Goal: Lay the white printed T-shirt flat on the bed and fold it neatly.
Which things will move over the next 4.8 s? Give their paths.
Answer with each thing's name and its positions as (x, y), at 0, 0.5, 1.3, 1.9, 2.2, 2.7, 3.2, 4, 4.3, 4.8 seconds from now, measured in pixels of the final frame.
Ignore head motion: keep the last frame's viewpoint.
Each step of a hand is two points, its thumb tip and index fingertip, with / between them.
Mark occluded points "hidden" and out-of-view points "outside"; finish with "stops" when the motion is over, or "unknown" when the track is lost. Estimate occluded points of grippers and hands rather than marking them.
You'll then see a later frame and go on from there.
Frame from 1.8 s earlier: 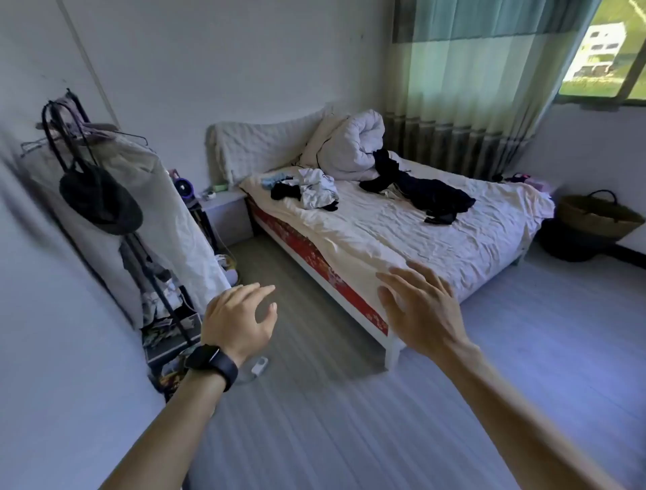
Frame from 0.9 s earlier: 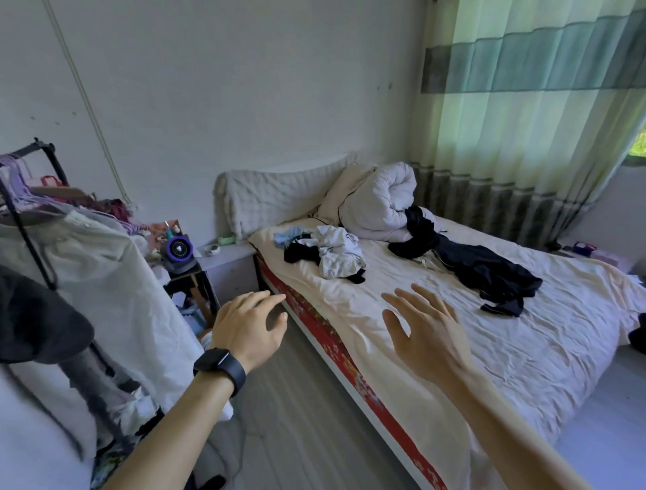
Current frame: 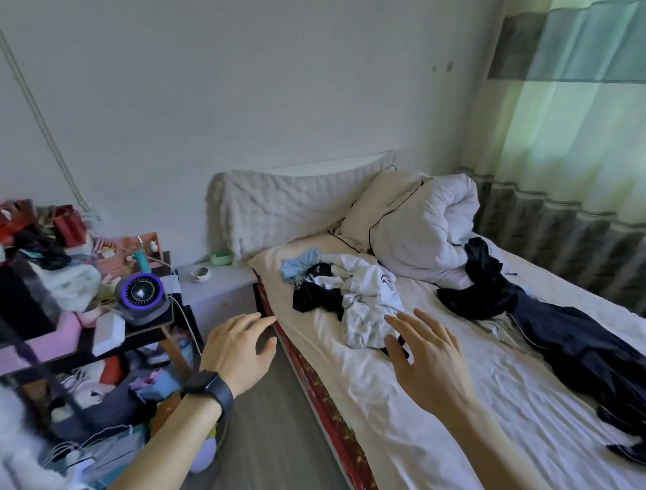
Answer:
white T-shirt with ACHOCK print: (373, 291) (373, 291) (373, 291) (367, 289) (372, 264) (423, 251) (446, 258) (445, 225) (444, 227) (452, 235)
left hand: (272, 338)/(271, 318) (293, 278)/(295, 271) (319, 283)/(324, 275) (326, 283)/(328, 278) (363, 253)/(361, 254) (428, 200)/(424, 215) (469, 191)/(466, 186) (431, 156)/(440, 143) (432, 167)/(425, 166) (454, 160)/(450, 157)
right hand: (389, 338)/(388, 320) (355, 283)/(355, 276) (346, 282)/(351, 281) (367, 274)/(368, 276) (385, 244)/(384, 244) (449, 211)/(447, 213) (468, 230)/(469, 232) (489, 177)/(484, 180) (501, 168)/(501, 169) (522, 184)/(525, 184)

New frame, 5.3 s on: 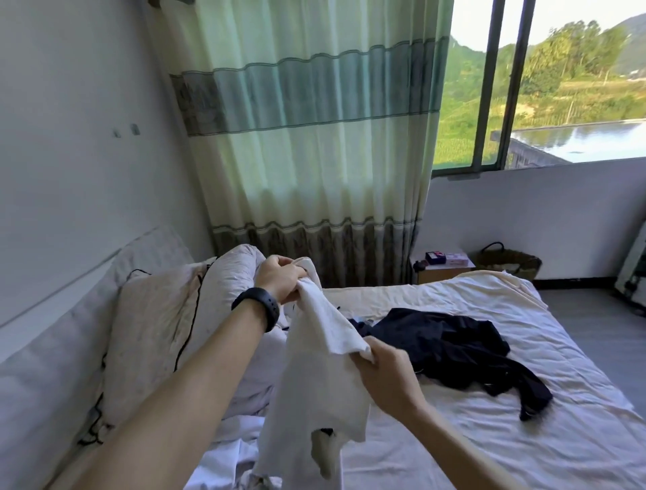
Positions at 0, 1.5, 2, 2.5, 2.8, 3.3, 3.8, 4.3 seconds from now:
white T-shirt with ACHOCK print: (315, 389) (354, 416) (440, 483) outside outside outside outside outside
left hand: (300, 273)/(296, 265) (249, 298)/(240, 302) (298, 373)/(297, 383) (269, 394)/(270, 394) (220, 417)/(217, 421) outside outside (246, 422)/(238, 430)
right hand: (352, 356)/(361, 363) (420, 307)/(422, 313) (423, 341)/(434, 332) (458, 412)/(471, 423) (479, 397)/(492, 417) outside outside (439, 410)/(442, 410)

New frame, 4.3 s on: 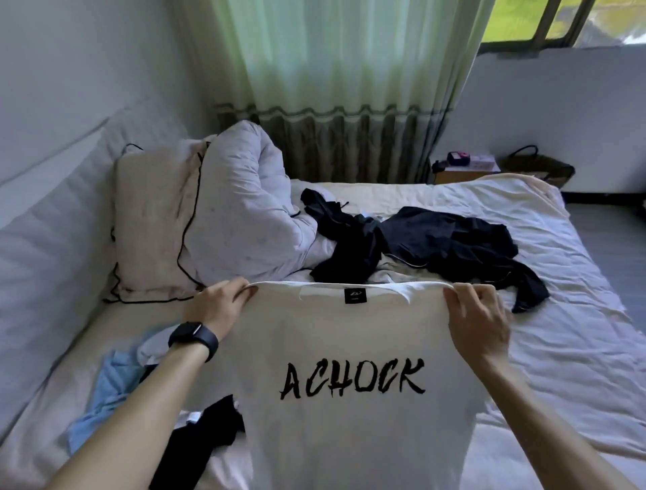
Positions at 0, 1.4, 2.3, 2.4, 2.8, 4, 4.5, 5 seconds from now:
white T-shirt with ACHOCK print: (353, 414) (349, 355) (360, 380) (366, 383) (393, 376) (426, 364) (390, 386) (364, 379)
left hand: (252, 287)/(244, 294) (319, 299)/(311, 297) (374, 406)/(368, 385) (389, 409)/(384, 389) (435, 356)/(425, 334) (467, 344)/(458, 327) (383, 384)/(377, 362) (275, 355)/(259, 351)
right hand: (450, 291)/(453, 292) (392, 305)/(396, 301) (438, 455)/(438, 453) (447, 467)/(446, 470) (454, 357)/(453, 377) (505, 385)/(517, 384) (423, 378)/(429, 360) (316, 343)/(321, 327)

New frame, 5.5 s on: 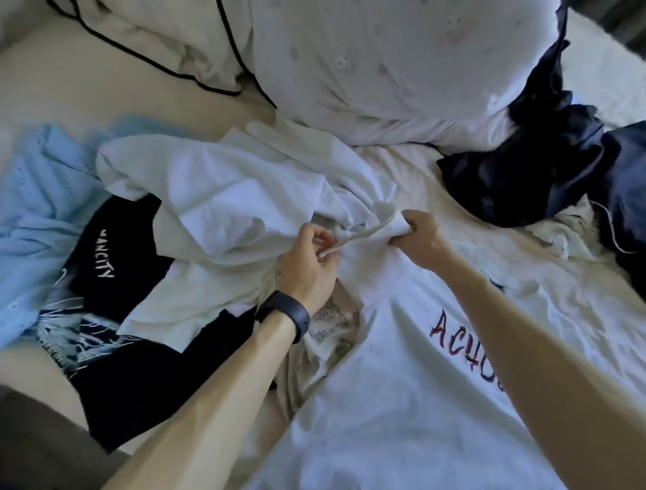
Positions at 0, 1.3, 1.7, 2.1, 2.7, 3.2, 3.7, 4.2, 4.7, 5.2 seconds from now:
white T-shirt with ACHOCK print: (444, 389) (446, 391) (456, 373) (455, 368) (452, 386) (467, 426) outside (464, 472) (468, 454) (488, 438)
left hand: (338, 248)/(331, 243) (437, 247)/(430, 233) (453, 224)/(448, 220) (479, 225)/(469, 219) outside/(375, 459) outside/(265, 489) outside outside (440, 441)/(453, 406) (484, 400)/(488, 364)
right hand: (392, 244)/(396, 238) (570, 336)/(580, 327) (579, 333)/(579, 331) (569, 294)/(569, 294) outside outside outside outside (499, 470)/(526, 449) (619, 474)/(645, 487)

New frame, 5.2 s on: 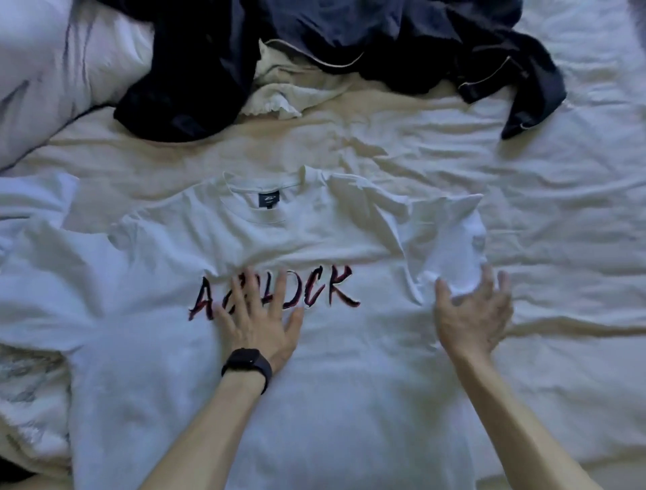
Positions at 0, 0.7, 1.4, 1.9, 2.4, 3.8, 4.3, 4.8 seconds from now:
white T-shirt with ACHOCK print: (273, 349) (403, 316) (407, 321) (321, 352) (340, 335) (315, 336) (285, 344) (291, 353)
left hand: (296, 305)/(278, 269) (475, 205)/(470, 207) (503, 190)/(502, 192) (273, 262)/(301, 244) (402, 191)/(390, 202) (361, 241)/(354, 213) (378, 310)/(352, 268) (361, 284)/(350, 248)
right hand: (443, 277)/(484, 267) (494, 281)/(487, 295) (487, 287)/(486, 292) (385, 382)/(387, 349) (418, 305)/(418, 309) (398, 305)/(400, 329) (379, 233)/(395, 201) (392, 329)/(397, 293)

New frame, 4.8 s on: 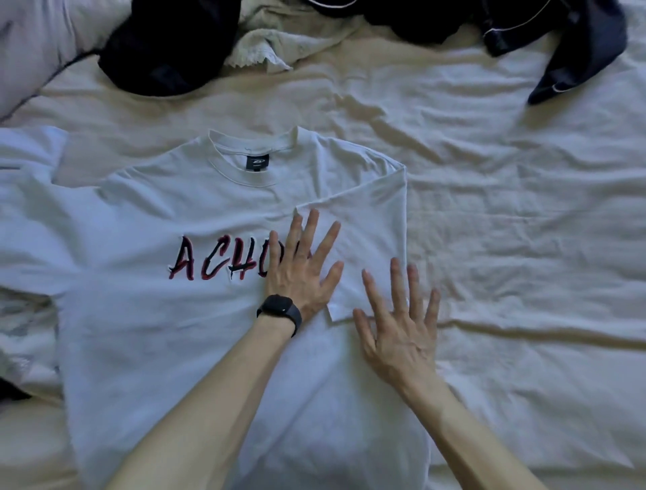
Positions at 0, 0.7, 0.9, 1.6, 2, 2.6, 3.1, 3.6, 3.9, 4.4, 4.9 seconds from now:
white T-shirt with ACHOCK print: (247, 323) (213, 330) (160, 332) (158, 333) (202, 333) (241, 327) (229, 324) (255, 322) (268, 321) (264, 324) (263, 345)
left hand: (336, 261)/(330, 222) (36, 316)/(4, 283) outside outside (55, 304)/(53, 288) (100, 286)/(94, 283) (82, 278)/(71, 264) (155, 209)/(150, 175) (190, 311)/(200, 273) (118, 456)/(106, 417) outside
right hand: (363, 311)/(375, 274) (144, 306)/(151, 269) (58, 230)/(67, 204) (2, 192)/outside (118, 194)/(77, 180) (124, 168)/(143, 183) (125, 167)/(142, 162) (157, 312)/(186, 273) (220, 316)/(236, 281) (334, 473)/(372, 445) outside

